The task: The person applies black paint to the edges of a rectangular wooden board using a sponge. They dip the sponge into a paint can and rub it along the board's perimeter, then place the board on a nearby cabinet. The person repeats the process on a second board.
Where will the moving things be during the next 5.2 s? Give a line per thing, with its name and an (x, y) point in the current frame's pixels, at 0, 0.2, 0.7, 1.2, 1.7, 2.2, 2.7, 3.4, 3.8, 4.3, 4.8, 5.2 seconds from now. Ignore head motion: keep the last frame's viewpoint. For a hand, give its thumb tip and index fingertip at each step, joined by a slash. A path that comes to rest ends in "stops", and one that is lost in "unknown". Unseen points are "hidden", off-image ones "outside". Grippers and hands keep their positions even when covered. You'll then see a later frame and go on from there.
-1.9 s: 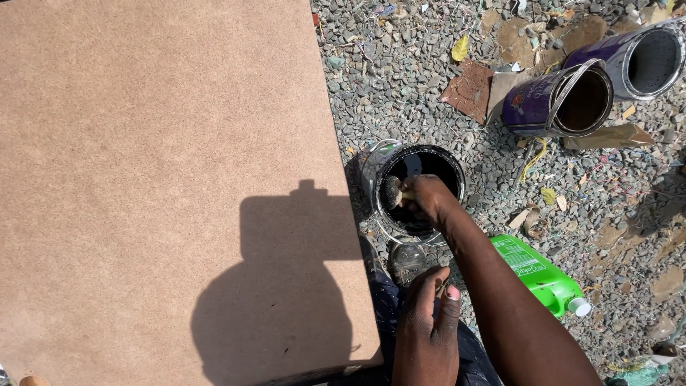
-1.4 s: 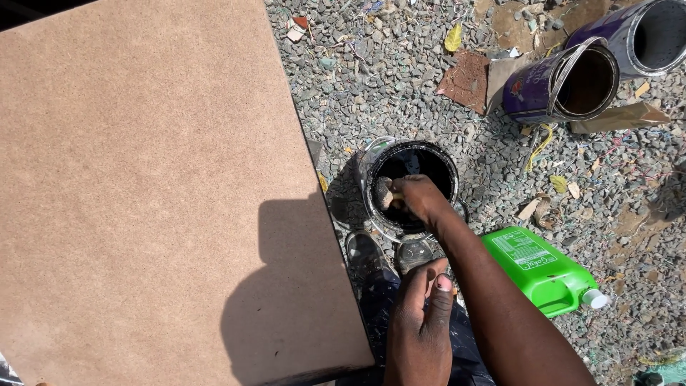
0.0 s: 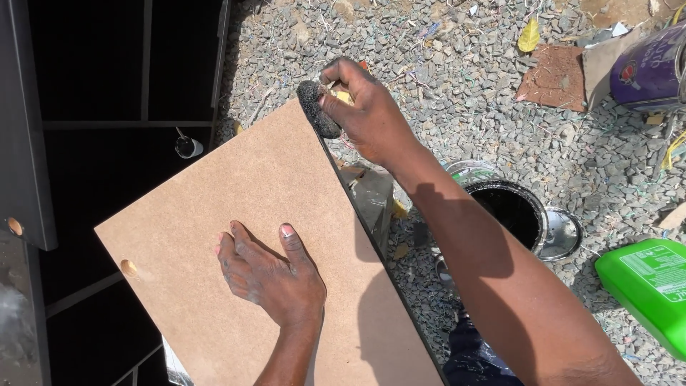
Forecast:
black paint-soaked sponge: (319, 108) (389, 260) (319, 119) (407, 280) (334, 78) (419, 308) outside (416, 327) (304, 130) (347, 77) (375, 202) (323, 105)
wooden board with two hinge holes: (268, 284) (264, 287) (263, 288) (262, 285) (270, 278) (267, 277) (259, 266) (262, 263) (264, 269) (270, 275) (264, 278) (261, 283)
right hand: (324, 109)/(326, 98) (390, 247)/(388, 243) (321, 115)/(336, 114) (407, 269)/(415, 274) (337, 76)/(344, 67) (422, 307)/(413, 283) outside (436, 351)/(423, 338) (317, 122)/(299, 111) (356, 72)/(337, 66) (356, 185)/(334, 181) (332, 103)/(310, 92)

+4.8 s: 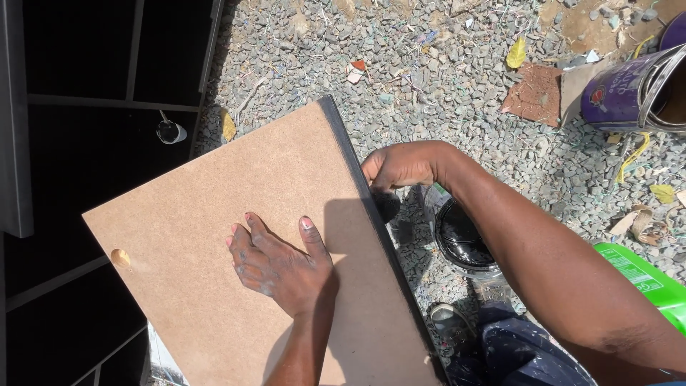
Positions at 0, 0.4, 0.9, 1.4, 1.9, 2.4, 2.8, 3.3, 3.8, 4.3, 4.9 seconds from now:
black paint-soaked sponge: (384, 204) (341, 108) (389, 220) (429, 316) outside (426, 231) (439, 189) (429, 240) (434, 205) (394, 174) (445, 356)
wooden board with two hinge holes: (263, 273) (268, 277) (277, 278) (280, 287) (266, 288) (247, 295) (245, 298) (255, 305) (271, 316) (275, 302) (274, 302)
left hand: (304, 218)/(250, 213) (301, 216)/(250, 212) (299, 217)/(247, 213) (294, 223)/(248, 218) (292, 228)/(243, 220) (294, 217)/(242, 216) (297, 217)/(244, 213) (297, 227)/(247, 220) (344, 245)/(278, 239) (352, 240)/(283, 234) (338, 244)/(281, 238)
right hand: (367, 187)/(345, 182) (350, 107)/(329, 93) (389, 207)/(367, 203) (428, 298)/(408, 300) outside (451, 235)/(430, 212) (439, 198)/(421, 200) (437, 257)/(420, 256) (442, 215)/(429, 186) (404, 184)/(375, 155) (447, 345)/(421, 334)

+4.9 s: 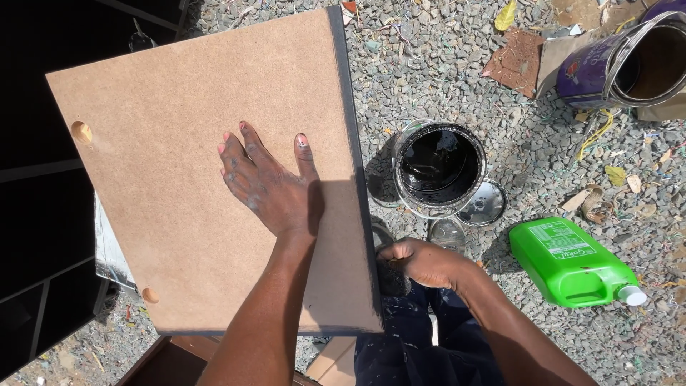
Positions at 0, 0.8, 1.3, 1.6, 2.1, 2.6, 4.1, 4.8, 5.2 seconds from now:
black paint-soaked sponge: (392, 279) (428, 212) (240, 20) (285, 7) (389, 157) (473, 182) (428, 164) (420, 177) (420, 170)
wooden board with two hinge holes: (227, 184) (222, 202) (207, 209) (206, 189) (170, 188) (183, 180) (189, 164) (188, 156) (189, 155)
left hand: (299, 136)/(243, 126) (300, 141)/(242, 128) (271, 187)/(225, 172) (254, 183)/(219, 164) (250, 186)/(216, 172) (392, 160)/(374, 164) (321, 113)/(272, 87) stops
right hand: (396, 268)/(373, 259) (446, 215)/(431, 210) (246, 11)/(252, 10) (301, 5)/(304, 4) (397, 170)/(396, 153) (481, 190)/(493, 183) (437, 153)/(432, 164) (426, 165)/(425, 176) (427, 165)/(423, 171)

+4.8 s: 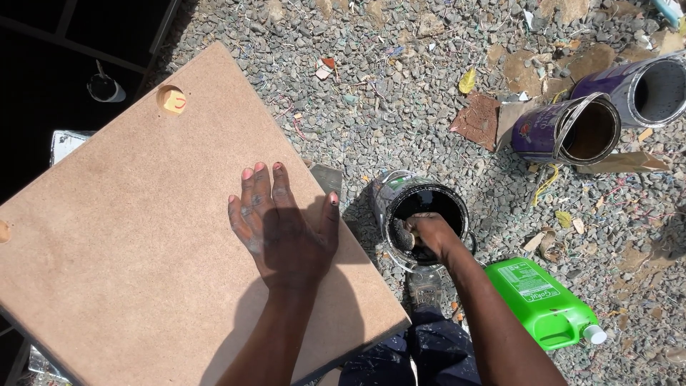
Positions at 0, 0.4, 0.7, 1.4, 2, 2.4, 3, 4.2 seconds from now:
black paint-soaked sponge: (404, 234) (405, 228) (403, 243) (405, 226) (404, 258) (396, 282) (427, 321) (383, 241)
wooden board with two hinge holes: (180, 247) (181, 246) (182, 246) (190, 248) (196, 245) (203, 245) (215, 249) (231, 274)
left hand: (332, 194)/(276, 166) (332, 194)/(277, 167) (333, 195)/(276, 167) (332, 198)/(275, 168) (319, 199)/(276, 169) (313, 198)/(278, 170) (312, 200)/(277, 172) (326, 214)/(299, 187)
right hand: (410, 222)/(409, 233) (412, 224)/(408, 229) (401, 238)/(404, 238) (413, 225)/(413, 226) (420, 262)/(405, 235) (394, 275)/(392, 274) (432, 319)/(424, 304) (396, 253)/(381, 259)

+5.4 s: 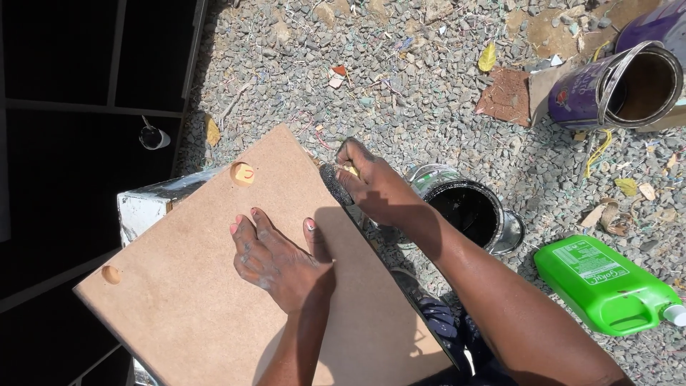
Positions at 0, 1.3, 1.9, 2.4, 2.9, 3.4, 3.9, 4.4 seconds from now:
black paint-soaked sponge: (338, 182) (425, 309) (387, 254) (331, 205) (471, 358) (461, 351) (454, 361) (430, 319)
wooden board with two hinge holes: (263, 295) (294, 291) (291, 289) (292, 298) (297, 295) (289, 291) (278, 292) (281, 294)
right hand: (344, 178)/(351, 181) (438, 312)/(444, 317) (396, 260)/(387, 252) (348, 202)/(340, 183) (473, 357)/(467, 347) (461, 354)/(460, 350) (459, 360)/(463, 361) (435, 311)/(432, 308)

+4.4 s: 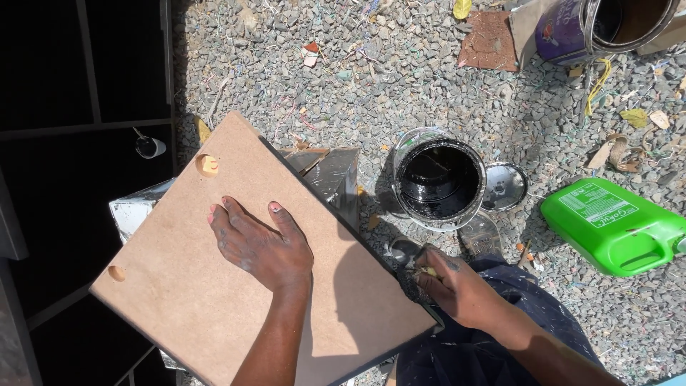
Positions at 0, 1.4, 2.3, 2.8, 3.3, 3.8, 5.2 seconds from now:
black paint-soaked sponge: (415, 281) (281, 132) (423, 294) (350, 216) (262, 152) (445, 337) (362, 203)
wooden board with two hinge holes: (257, 273) (260, 278) (260, 271) (247, 269) (224, 284) (227, 297) (222, 281)
left hand: (271, 204)/(228, 199) (288, 201)/(244, 184) (277, 204)/(235, 188) (278, 204)/(236, 190) (258, 211)/(233, 188) (259, 209)/(230, 190) (282, 197)/(242, 183)
right hand: (419, 272)/(418, 271) (282, 129)/(277, 117) (416, 287)/(411, 264) (344, 205)/(362, 213) (272, 147)/(270, 141) (458, 345)/(452, 336) (357, 190)/(352, 189)

